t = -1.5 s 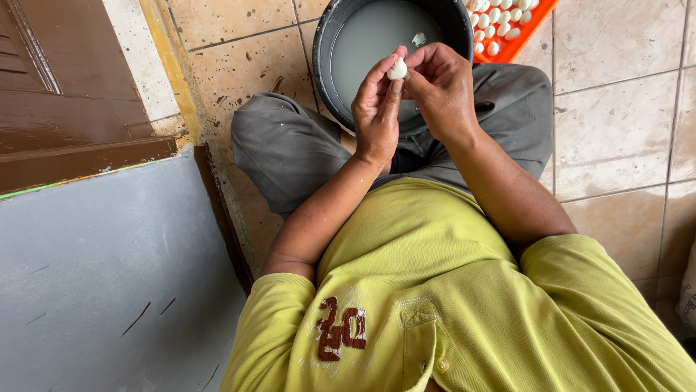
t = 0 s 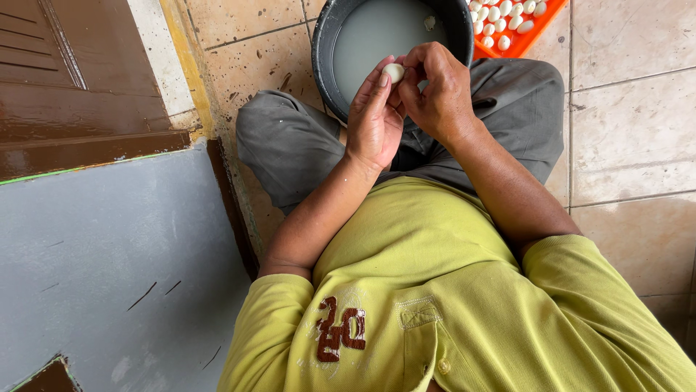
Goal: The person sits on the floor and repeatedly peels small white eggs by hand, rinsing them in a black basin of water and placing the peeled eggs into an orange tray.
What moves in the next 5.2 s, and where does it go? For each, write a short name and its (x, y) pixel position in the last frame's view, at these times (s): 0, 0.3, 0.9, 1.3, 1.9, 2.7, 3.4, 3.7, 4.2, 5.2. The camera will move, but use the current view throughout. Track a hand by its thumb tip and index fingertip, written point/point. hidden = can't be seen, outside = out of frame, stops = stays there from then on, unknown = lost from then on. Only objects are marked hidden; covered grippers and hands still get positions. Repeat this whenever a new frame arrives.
small peeled quail egg: (393, 73) (389, 75) (503, 36) outside hidden hidden hidden hidden hidden hidden
small quail egg: hidden hidden hidden hidden hidden (388, 63) hidden hidden hidden (415, 50)
left hand: (381, 78)/(393, 59) (372, 78)/(391, 61) (412, 67)/(396, 33) (375, 89)/(370, 82) (373, 94)/(377, 94) (391, 61)/(393, 47) (372, 54)/(366, 43) (366, 57)/(363, 47) (363, 58)/(363, 49) (416, 61)/(413, 40)
right hand: (407, 69)/(413, 64) (417, 60)/(420, 55) (506, 14)/(503, 16) outside (394, 67)/(391, 59) (409, 72)/(406, 58) (379, 117)/(375, 113) (376, 101)/(373, 93) (378, 110)/(372, 109) (427, 52)/(423, 49)

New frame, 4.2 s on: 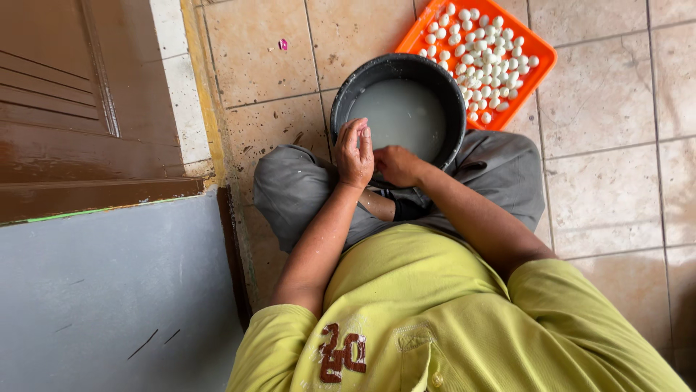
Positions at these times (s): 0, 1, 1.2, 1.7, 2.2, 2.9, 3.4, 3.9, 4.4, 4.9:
small quail egg: hidden (412, 124) (414, 134) (405, 141) (407, 148) (411, 150) (403, 143) (409, 150) (405, 142) (413, 150)
left hand: (366, 127)/(366, 120) (413, 132)/(410, 116) (414, 144)/(411, 128) (404, 144)/(410, 127) (409, 152)/(410, 140) (411, 157)/(415, 138) (403, 153)/(400, 137) (411, 157)/(406, 145) (400, 150)/(403, 133) (407, 155)/(415, 141)
right hand: (375, 170)/(370, 169) (422, 126)/(419, 124) (422, 132)/(425, 131) (422, 135)/(422, 133) (413, 142)/(411, 137) (422, 144)/(424, 138) (417, 144)/(420, 136) (421, 143)/(422, 139) (426, 141)/(421, 132) (422, 140)/(419, 143)

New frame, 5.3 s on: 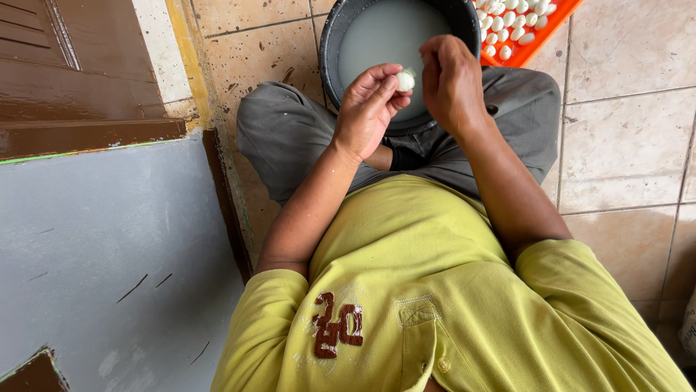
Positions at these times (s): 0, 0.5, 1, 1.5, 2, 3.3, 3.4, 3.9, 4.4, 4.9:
small quail egg: (405, 81) (405, 79) (407, 82) (390, 78) hidden (404, 96) (406, 95) (406, 86) (409, 88) hidden
left hand: (392, 80)/(400, 68) (396, 85)/(394, 76) (398, 83)/(408, 70) (380, 72)/(384, 72) (395, 83)/(393, 79) (392, 88)/(407, 82) (400, 98)/(410, 81) (406, 88)/(410, 82) (407, 93)/(414, 79) (416, 66)/(403, 32)
right hand: (425, 56)/(427, 51) (417, 70)/(413, 68) (421, 71)/(421, 70) (421, 62)/(422, 62) (411, 79)/(406, 74) (416, 86)/(416, 84) (419, 86)/(420, 83) (415, 86)/(413, 76) (422, 74)/(418, 67) (486, 45)/(474, 50)

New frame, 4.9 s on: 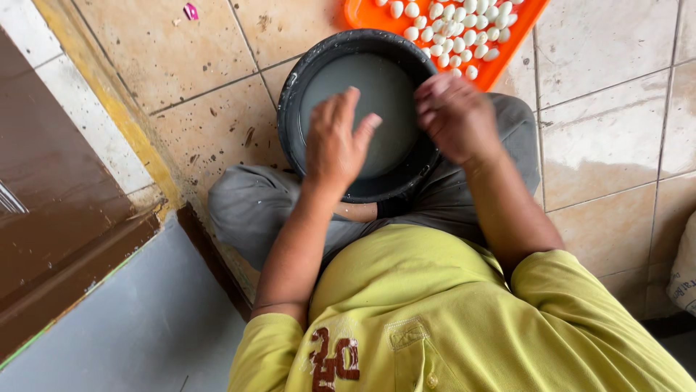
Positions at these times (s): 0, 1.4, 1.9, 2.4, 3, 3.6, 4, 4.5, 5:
small quail egg: hidden hidden (336, 110) (348, 115) (365, 121) (384, 147) (379, 146) (382, 159) (385, 152)
left hand: (376, 122)/(355, 91) (353, 124)/(351, 110) (329, 82)/(344, 89) (345, 116)/(339, 84) (363, 126)/(359, 105) (375, 151)/(381, 135) (372, 150)/(381, 130) (381, 155)/(380, 144) (371, 159)/(381, 141)
right hand: (444, 85)/(432, 89) (377, 118)/(366, 107) (359, 113)/(361, 94) (361, 130)/(358, 116) (373, 123)/(371, 120) (393, 138)/(395, 138) (404, 122)/(405, 119) (389, 153)/(390, 151) (406, 124)/(394, 121)

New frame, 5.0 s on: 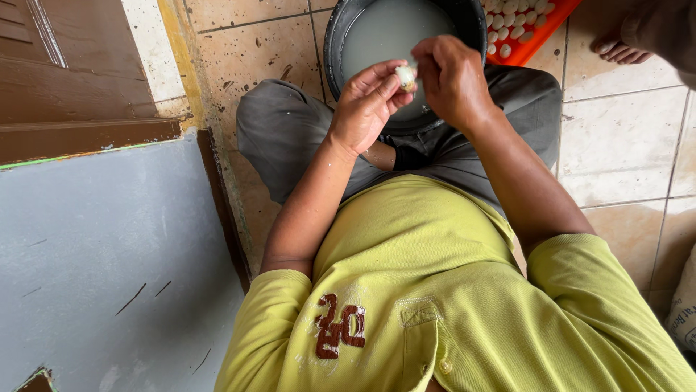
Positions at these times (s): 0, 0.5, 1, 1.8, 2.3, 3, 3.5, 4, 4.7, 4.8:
small quail egg: (406, 76) (393, 63) (398, 67) (402, 72) (409, 72) (405, 83) (405, 81) (394, 81) (421, 91) (425, 100)
left hand: (392, 79)/(403, 65) (385, 68)/(390, 52) (399, 79)/(393, 64) (396, 82)/(397, 66) (402, 82)/(404, 65) (392, 81)/(403, 76) (408, 86)/(415, 70) (391, 83)/(401, 64) (425, 96)/(431, 61) (432, 106)/(433, 63)
right hand: (428, 58)/(419, 49) (409, 73)/(407, 69) (410, 61)/(405, 57) (420, 67)/(422, 54) (421, 66)/(420, 62) (413, 71)/(406, 72) (418, 69)/(416, 64) (434, 56)/(433, 55) (441, 70)/(408, 70) (434, 67)/(406, 67)

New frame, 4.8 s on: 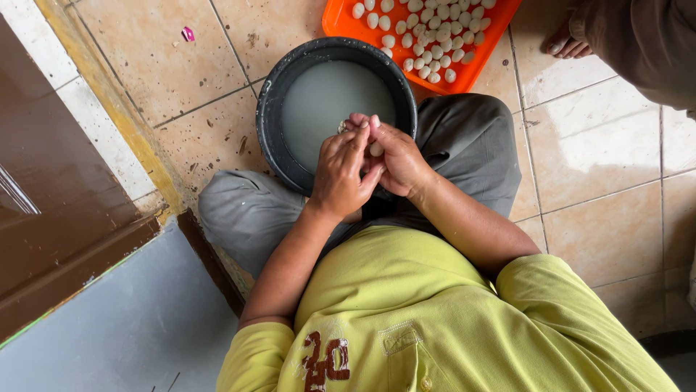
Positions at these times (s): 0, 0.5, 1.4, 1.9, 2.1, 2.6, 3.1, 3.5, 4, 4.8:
dark speckled quail egg: hidden hidden hidden (339, 137) hidden hidden hidden hidden (347, 125) (353, 151)
left hand: (380, 161)/(368, 125) (321, 118)/(322, 106) (346, 118)/(350, 114) (337, 111)/(352, 117) (342, 111)/(350, 114) (338, 113)/(330, 94) (331, 140)/(330, 129) (318, 134)/(318, 122) (348, 136)/(340, 113) (343, 160)/(349, 133)
right hand: (375, 119)/(351, 118) (352, 145)/(346, 141) (341, 149)/(330, 121) (342, 137)/(338, 116) (348, 134)/(344, 117) (344, 155)/(346, 150) (348, 174)/(341, 166) (342, 169)/(333, 159) (355, 133)/(349, 125) (367, 145)/(369, 141)

